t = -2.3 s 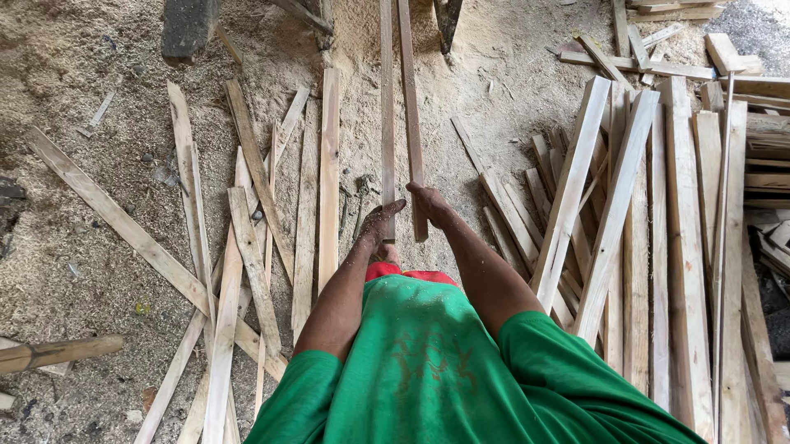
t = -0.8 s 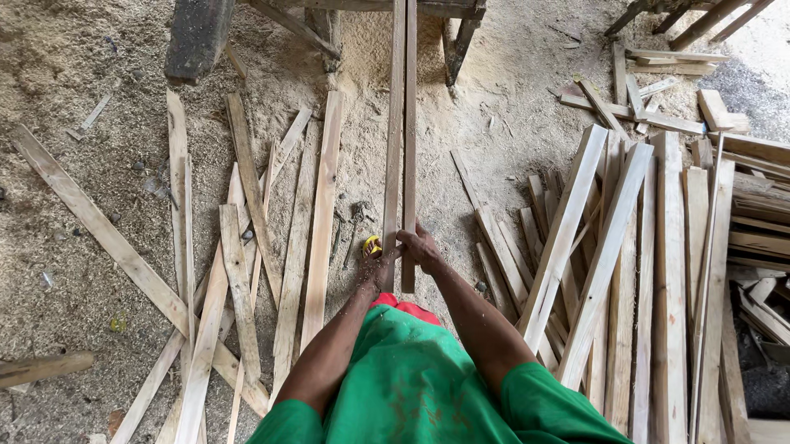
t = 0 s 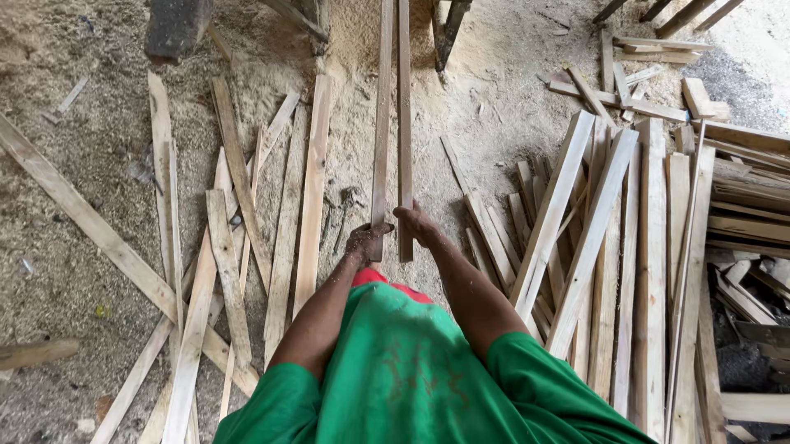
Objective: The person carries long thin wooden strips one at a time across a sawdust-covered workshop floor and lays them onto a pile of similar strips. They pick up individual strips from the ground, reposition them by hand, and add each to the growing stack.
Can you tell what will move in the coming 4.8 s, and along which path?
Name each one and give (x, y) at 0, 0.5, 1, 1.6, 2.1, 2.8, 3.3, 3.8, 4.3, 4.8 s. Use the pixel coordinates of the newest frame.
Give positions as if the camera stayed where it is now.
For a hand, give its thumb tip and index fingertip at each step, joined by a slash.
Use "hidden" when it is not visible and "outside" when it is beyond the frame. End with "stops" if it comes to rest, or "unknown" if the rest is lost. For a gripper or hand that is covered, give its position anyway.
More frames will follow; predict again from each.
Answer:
long wooden plank: (381, 130) (381, 152) (382, 153) (381, 162) (382, 167) (386, 149) (379, 100) (382, 104) (382, 132) (382, 162)
long wooden plank with dark knots: (405, 130) (407, 152) (407, 155) (406, 163) (407, 167) (406, 151) (405, 101) (404, 103) (401, 132) (406, 163)
left hand: (394, 221)/(392, 221) (395, 231)/(396, 232) (397, 235)/(395, 236) (397, 240)/(390, 242) (397, 242)/(393, 245) (405, 217)/(392, 227) (383, 178)/(381, 180) (394, 194)/(391, 195) (391, 230)/(388, 227) (393, 254)/(395, 248)
right hand: (390, 207)/(398, 196) (391, 217)/(397, 208) (391, 219)/(399, 206) (391, 223)/(400, 213) (390, 226)/(397, 216) (395, 207)/(395, 215) (394, 172)/(391, 172) (391, 176)/(391, 181) (389, 208)/(388, 215) (393, 233)/(393, 242)

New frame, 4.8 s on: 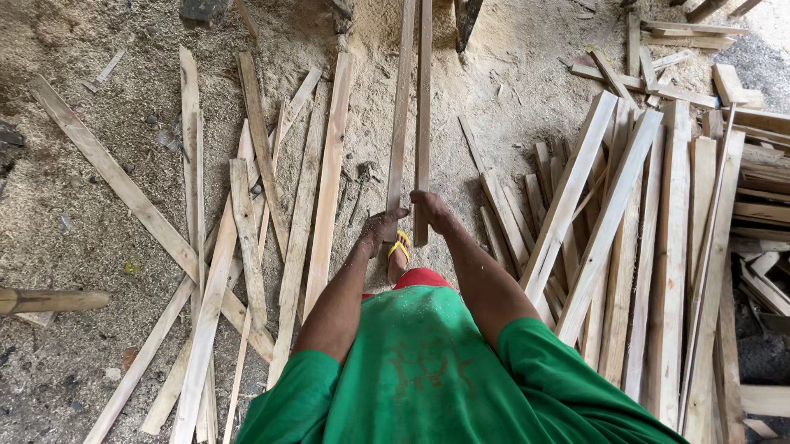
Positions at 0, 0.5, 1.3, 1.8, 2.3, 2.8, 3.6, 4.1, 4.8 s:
long wooden plank: (400, 120) (399, 126) (399, 135) (399, 142) (397, 149) (397, 160) (397, 177) (398, 188) (396, 208)
long wooden plank with dark knots: (423, 121) (424, 127) (424, 137) (424, 144) (422, 151) (422, 162) (425, 178) (425, 190) (423, 209)
left hand: (407, 210)/(410, 209) (408, 214)/(409, 213) (409, 219)/(408, 217) (408, 225)/(405, 232) (407, 233)/(404, 244) (407, 239)/(405, 250) (408, 254)/(407, 262) (407, 265)/(410, 263) (410, 284)/(408, 274)
right hand: (408, 191)/(408, 201) (407, 196)/(408, 204) (408, 199)/(407, 207) (408, 206)/(408, 213) (406, 213)/(406, 219) (407, 223)/(408, 229) (407, 236)/(408, 241) (409, 246)/(409, 250) (406, 265)/(407, 267)

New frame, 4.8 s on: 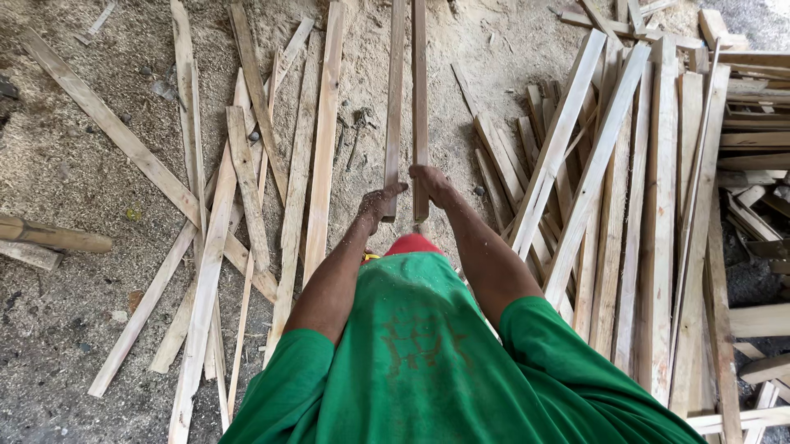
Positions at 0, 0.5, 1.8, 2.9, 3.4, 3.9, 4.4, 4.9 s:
long wooden plank: (394, 111) (401, 167) (360, 310) (369, 219) (348, 212) (332, 214) (342, 223) (362, 200)
long wooden plank with dark knots: (420, 111) (425, 161) (409, 256) (431, 211) (406, 207) (383, 196) (396, 196) (389, 169)
left hand: (409, 183)/(407, 185) (402, 238)/(404, 239) (367, 338)/(373, 328) (368, 305)/(373, 298) (356, 306)/(361, 300) (353, 304)/(368, 295) (347, 292)/(368, 289) (362, 254)/(386, 250)
right hand: (405, 167)/(406, 175) (412, 234)/(415, 239) (417, 315)/(400, 301) (416, 298)/(451, 246) (391, 297)/(426, 279) (379, 298)/(389, 262) (388, 261)/(420, 252) (383, 213)/(414, 197)

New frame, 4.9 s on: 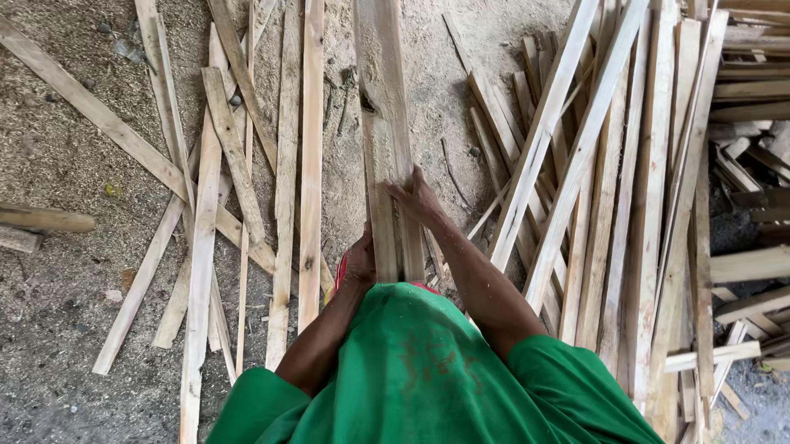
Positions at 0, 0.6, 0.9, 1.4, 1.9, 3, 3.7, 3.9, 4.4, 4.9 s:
long wooden plank: (369, 173) (352, 65) outside outside outside stops
long wooden plank with dark knots: (389, 136) (369, 23) outside outside outside (456, 35) outside (509, 1) outside outside
left hand: (365, 226)/(388, 221) (348, 124)/(361, 119) (325, 17)/(345, 22) outside (385, 89)/(372, 96) (453, 20)/(451, 32) outside outside outside outside
right hand: (384, 183)/(415, 165) (368, 89)/(399, 81) outside outside (364, 36)/(389, 37) (496, 160)/(524, 164) (481, 79)/(518, 56) (517, 73)/(555, 55) (619, 2)/outside outside

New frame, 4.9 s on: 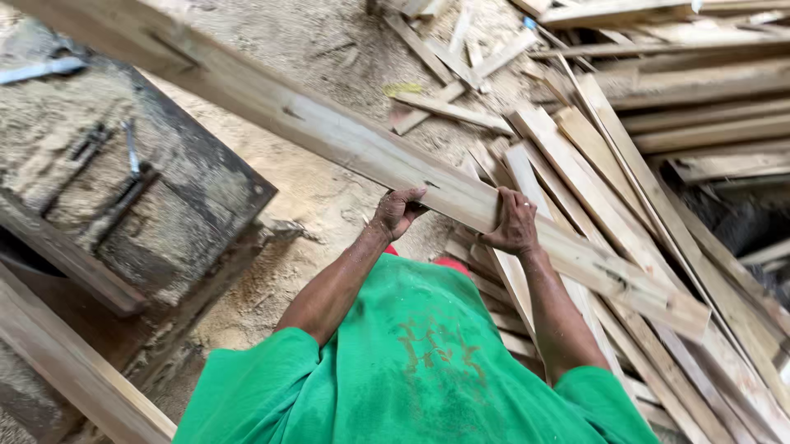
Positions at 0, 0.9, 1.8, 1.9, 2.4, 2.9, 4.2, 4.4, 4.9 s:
long wooden plank with dark knots: (395, 166) (422, 8) outside outside outside outside hidden hidden hidden
left hand: (419, 188)/(423, 180) outside outside outside outside outside outside outside outside
right hand: (481, 236)/(499, 188) (426, 27)/outside outside outside outside outside outside outside outside

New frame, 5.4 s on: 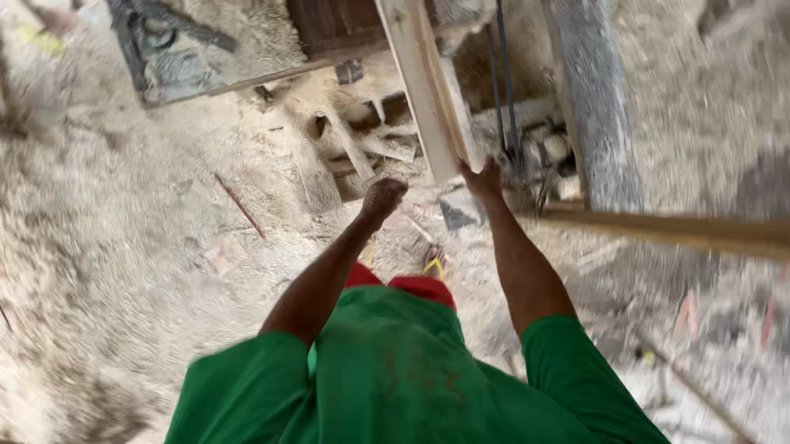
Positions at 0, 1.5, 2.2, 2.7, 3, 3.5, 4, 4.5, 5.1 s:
long wooden plank: (420, 86) (476, 384) outside outside outside outside outside outside outside
left hand: (409, 191)/(406, 197) (510, 439)/(496, 425) outside outside outside outside outside outside outside
right hand: (451, 153)/(489, 146) outside outside outside outside outside outside outside outside

